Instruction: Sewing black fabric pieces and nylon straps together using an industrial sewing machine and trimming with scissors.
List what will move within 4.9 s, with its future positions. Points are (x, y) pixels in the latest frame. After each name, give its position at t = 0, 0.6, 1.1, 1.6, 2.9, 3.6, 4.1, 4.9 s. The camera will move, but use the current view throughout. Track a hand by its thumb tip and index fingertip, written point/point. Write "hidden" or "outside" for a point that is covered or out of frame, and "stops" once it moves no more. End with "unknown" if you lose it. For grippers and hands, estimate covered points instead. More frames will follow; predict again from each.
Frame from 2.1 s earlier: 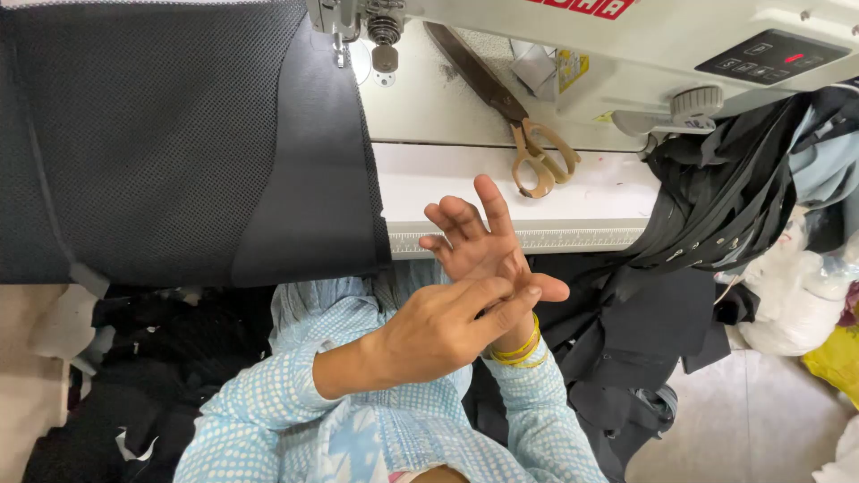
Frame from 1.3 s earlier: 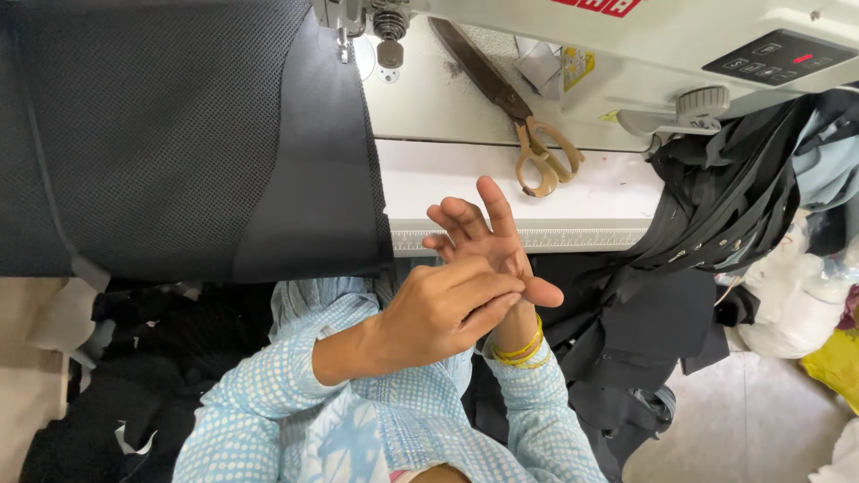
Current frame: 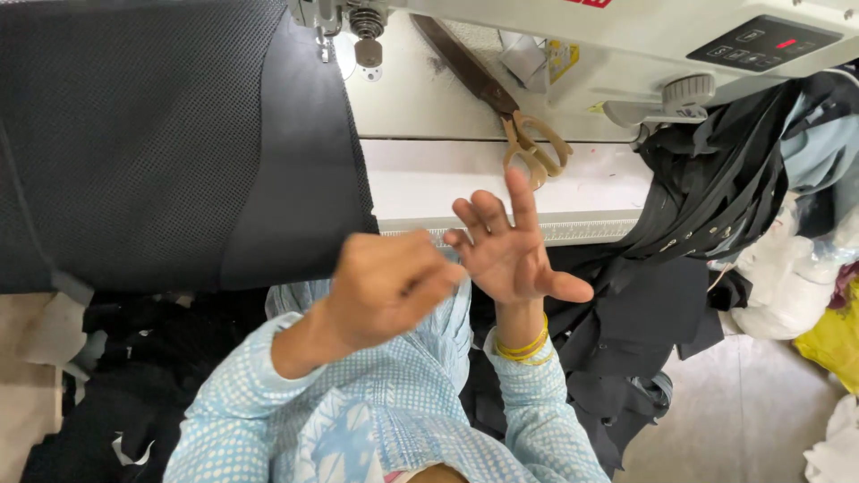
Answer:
left hand: (455, 275)/(437, 276) (529, 307)/(547, 293) (519, 305)/(532, 286) (513, 309)/(508, 302) (521, 294)/(535, 284) (560, 350)/(548, 335) (573, 331)/(556, 298) (560, 325)/(555, 299)
right hand: (593, 293)/(510, 172) (556, 310)/(476, 196) (561, 313)/(481, 194) (540, 316)/(473, 183) (566, 298)/(504, 189) (617, 300)/(540, 226) (579, 307)/(477, 259) (582, 312)/(477, 247)

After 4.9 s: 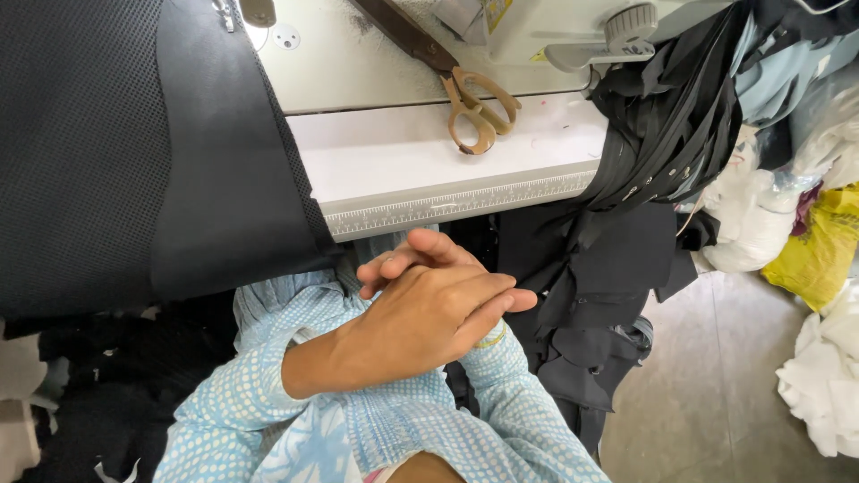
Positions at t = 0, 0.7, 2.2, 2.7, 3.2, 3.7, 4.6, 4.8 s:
left hand: (516, 310)/(511, 283) (491, 300)/(505, 275) (475, 284)/(478, 275) (467, 286)/(456, 277) (407, 237)/(404, 225) (441, 297)/(451, 272) (498, 289)/(513, 283) (522, 305)/(511, 289)
right hand: (539, 292)/(423, 240) (534, 297)/(421, 232) (518, 288)/(402, 188) (483, 262)/(386, 188) (489, 280)/(405, 173) (559, 258)/(454, 173) (547, 297)/(436, 215) (527, 282)/(432, 220)

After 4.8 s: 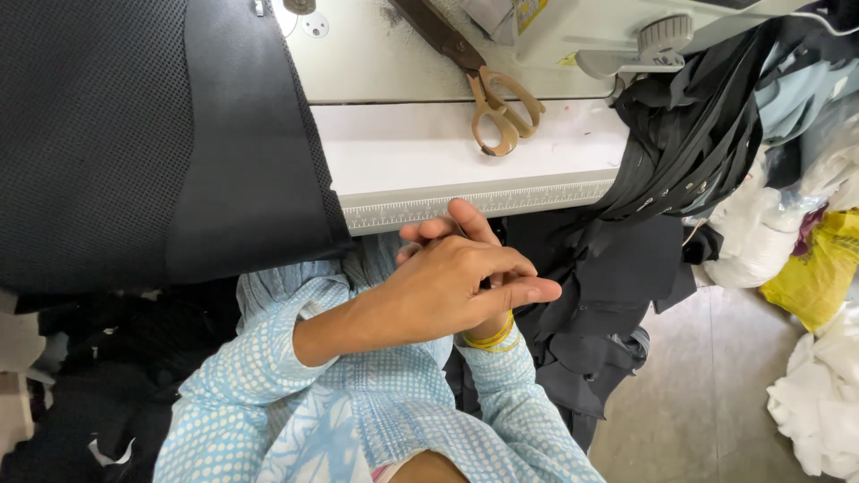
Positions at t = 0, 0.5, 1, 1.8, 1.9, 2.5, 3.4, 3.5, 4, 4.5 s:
curved black fabric piece: (252, 134) (252, 134) (252, 134) (252, 134) (252, 134) (252, 134) (252, 134) (252, 134) (252, 134) (285, 134)
small gray label with orange stripe: hidden hidden (411, 225) (419, 192) (401, 192) (409, 191) (412, 208) (411, 208) (388, 215) (277, 226)
left hand: (542, 301)/(529, 286) (501, 264)/(523, 259) (381, 171)/(451, 172) (416, 215)/(416, 191) (406, 208)/(401, 191) (397, 196)/(405, 196) (403, 206)/(403, 201) (402, 207)/(401, 200) (386, 236)/(374, 199) outside
right hand: (546, 280)/(454, 210) (557, 292)/(453, 204) (443, 230)/(465, 187) (432, 203)/(435, 194) (431, 209)/(425, 194) (424, 206)/(427, 199) (429, 198)/(429, 191) (427, 198)/(428, 191) (412, 205)/(413, 198) (289, 216)/(291, 210)

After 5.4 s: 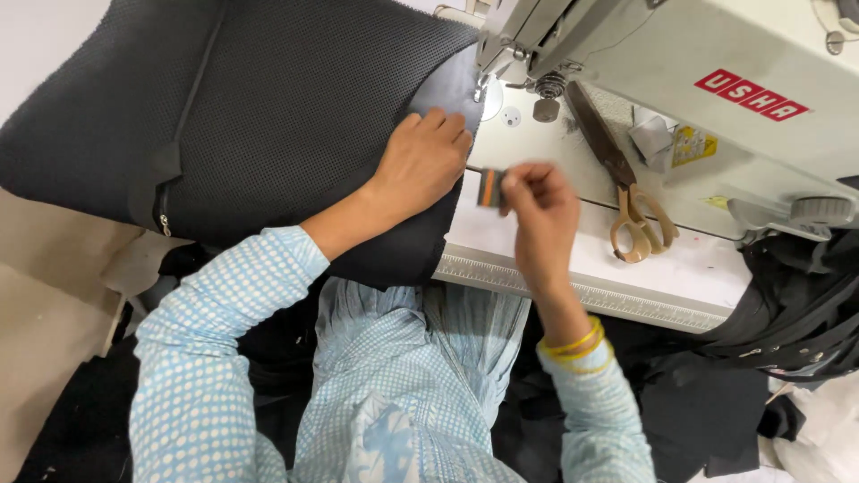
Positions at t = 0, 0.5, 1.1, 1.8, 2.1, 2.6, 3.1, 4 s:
black mesh panel with zipper: (262, 114) (270, 113) (268, 114) (264, 111) (261, 111) (265, 111) (266, 109) (291, 117)
small gray label with orange stripe: (491, 188) (481, 129) hidden hidden hidden hidden hidden hidden
left hand: (457, 153)/(454, 149) (459, 131)/(452, 131) (463, 146)/(461, 139) (463, 145)/(461, 138) (460, 147)/(460, 138) (460, 153)/(464, 141) (460, 162)/(462, 152) (462, 154)/(466, 135)
right hand: (509, 180)/(512, 177) (492, 119)/(493, 114) (484, 114)/(505, 100) (494, 135)/(499, 106) (495, 134)/(497, 109) (497, 133)/(500, 108) (502, 126)/(508, 96) (484, 164)/(469, 132)

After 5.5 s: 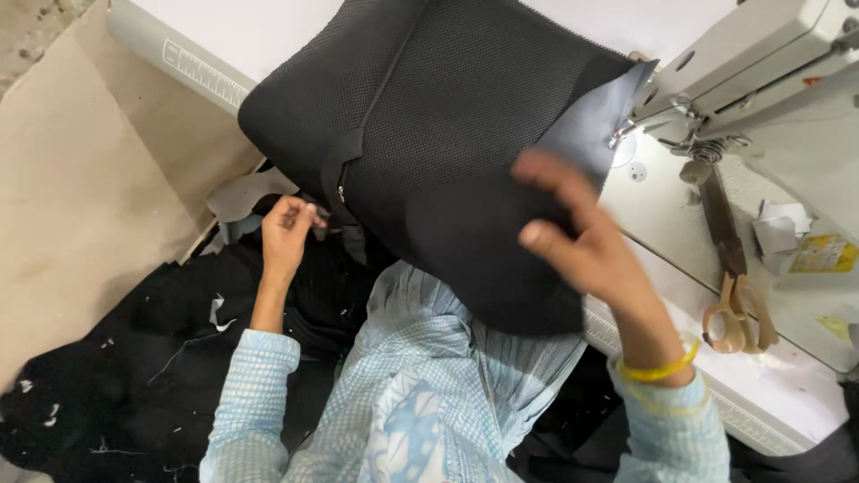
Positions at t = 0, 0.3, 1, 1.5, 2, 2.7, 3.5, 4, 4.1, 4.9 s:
curved black fabric piece: (517, 215) (636, 53) (636, 53) (636, 53) (636, 53) (636, 53) (636, 53) (576, 140) (569, 151) (532, 205)
black nylon strap with buckle: hidden hidden (438, 280) (426, 132) (424, 105) (424, 103) (435, 95) (414, 89) stops
left hand: (315, 209)/(314, 211) (348, 229)/(336, 197) (461, 230)/(459, 220) (408, 41)/(364, 67) (366, 51)/(361, 15) (363, 92)/(382, 55) (393, 83)/(417, 10) unknown
right hand: (524, 237)/(526, 172) (466, 245)/(482, 160) (442, 270)/(427, 243) (553, 262)/(532, 225) (573, 205)/(577, 178) (599, 197)/(596, 186) (609, 219)/(614, 210) (626, 261)/(630, 260) (630, 261)/(634, 260) (574, 323)/(576, 321)

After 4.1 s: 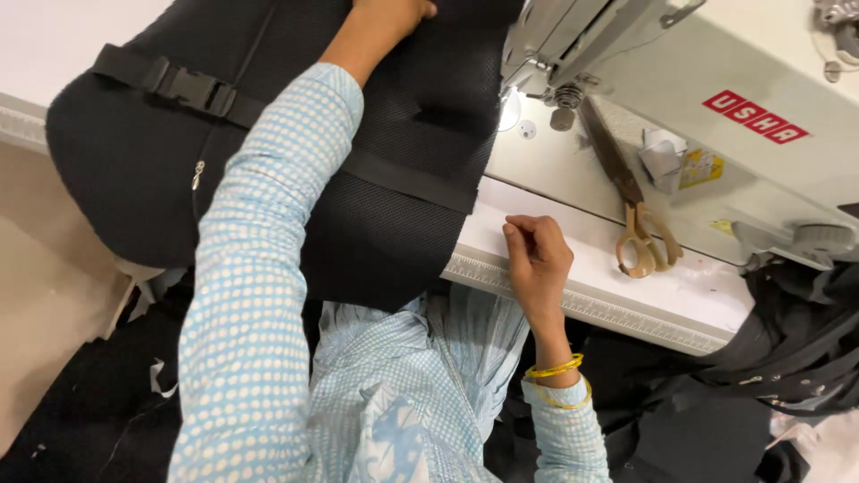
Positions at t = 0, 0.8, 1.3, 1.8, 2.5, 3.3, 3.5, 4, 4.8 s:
black mesh panel with zipper: (369, 127) (369, 127) (255, 197) (242, 215) (249, 223) (265, 218) (261, 200) (298, 134) (299, 121)
curved black fabric piece: (382, 149) (403, 201) (387, 227) (378, 244) (385, 248) (394, 257) (381, 260) (396, 235) (395, 226)
right hand: (509, 224)/(512, 221) (489, 296)/(489, 293) (403, 329)/(398, 325) (398, 344)/(392, 342) (382, 366)/(384, 373) (384, 394)/(372, 388) (378, 398)/(371, 394) (385, 391)/(385, 391) (390, 385)/(389, 381)

